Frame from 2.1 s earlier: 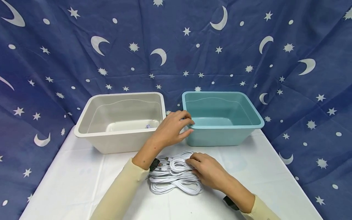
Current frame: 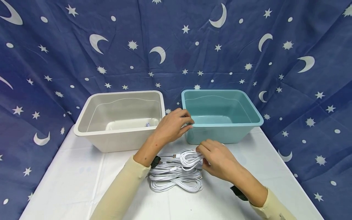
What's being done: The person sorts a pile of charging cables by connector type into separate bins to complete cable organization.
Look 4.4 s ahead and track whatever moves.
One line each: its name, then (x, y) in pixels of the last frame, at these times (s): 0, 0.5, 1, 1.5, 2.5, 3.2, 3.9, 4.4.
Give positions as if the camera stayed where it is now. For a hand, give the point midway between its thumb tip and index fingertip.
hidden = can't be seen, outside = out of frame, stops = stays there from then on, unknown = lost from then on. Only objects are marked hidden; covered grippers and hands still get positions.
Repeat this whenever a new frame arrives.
white coiled charging cable: (196, 158) (203, 148) (211, 133) (218, 116) hidden hidden hidden hidden
right hand: (202, 156) (210, 143) (218, 130) (222, 115) (219, 118) (210, 132) (200, 147) (187, 162)

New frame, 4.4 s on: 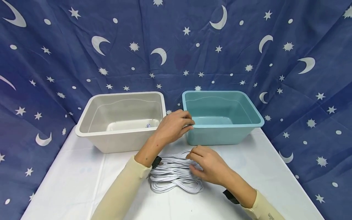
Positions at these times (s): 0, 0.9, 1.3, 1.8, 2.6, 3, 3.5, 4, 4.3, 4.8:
white coiled charging cable: (177, 184) (177, 184) (175, 184) (176, 185) (176, 188) (175, 192) (176, 195) (182, 182) (189, 169) (204, 144)
right hand: (188, 163) (179, 184) (178, 183) (180, 184) (179, 187) (180, 190) (182, 193) (188, 180) (196, 166) (210, 142)

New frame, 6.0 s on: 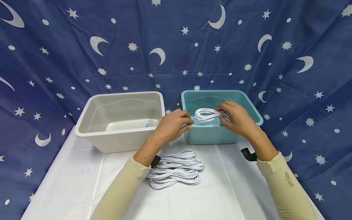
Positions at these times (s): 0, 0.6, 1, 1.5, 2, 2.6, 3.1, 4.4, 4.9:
right hand: (217, 114) (217, 114) (213, 120) (207, 130) (199, 143) (186, 157) (176, 167) (170, 173) (170, 175)

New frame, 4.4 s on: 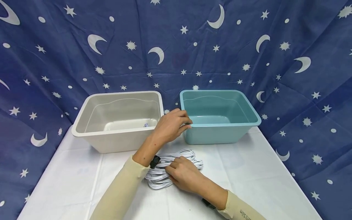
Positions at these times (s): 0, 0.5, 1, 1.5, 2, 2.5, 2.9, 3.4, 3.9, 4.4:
white coiled charging cable: (169, 175) (169, 177) (172, 176) (174, 176) (180, 170) (190, 157) (197, 143) (209, 125) (214, 115) (215, 113)
right hand: (168, 173) (169, 175) (174, 173) (178, 171) (183, 165) (193, 152) (199, 139) (210, 123) (215, 116) (215, 114)

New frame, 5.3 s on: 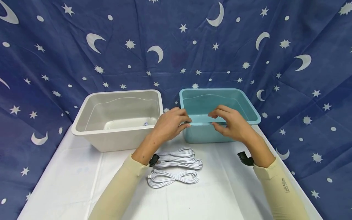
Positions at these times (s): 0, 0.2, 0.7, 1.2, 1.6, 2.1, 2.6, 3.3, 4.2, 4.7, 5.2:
white coiled charging cable: (174, 178) (174, 178) (174, 178) (174, 178) (174, 178) (174, 178) (173, 179) (173, 182) (176, 178) (179, 175) (184, 166)
right hand: (210, 121) (206, 127) (197, 145) (186, 162) (179, 170) (174, 178) (173, 180) (176, 179) (177, 175) (182, 173) (188, 165)

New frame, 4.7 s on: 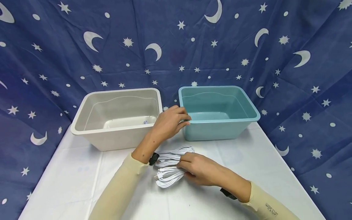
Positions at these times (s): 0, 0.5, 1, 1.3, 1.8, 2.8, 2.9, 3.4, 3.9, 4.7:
white coiled charging cable: (179, 173) (184, 164) (192, 152) (197, 142) (204, 130) (215, 112) (215, 112) hidden hidden hidden
right hand: (181, 171) (188, 163) (196, 150) (200, 140) (208, 129) (217, 112) (216, 112) (215, 113) (212, 116) (208, 125)

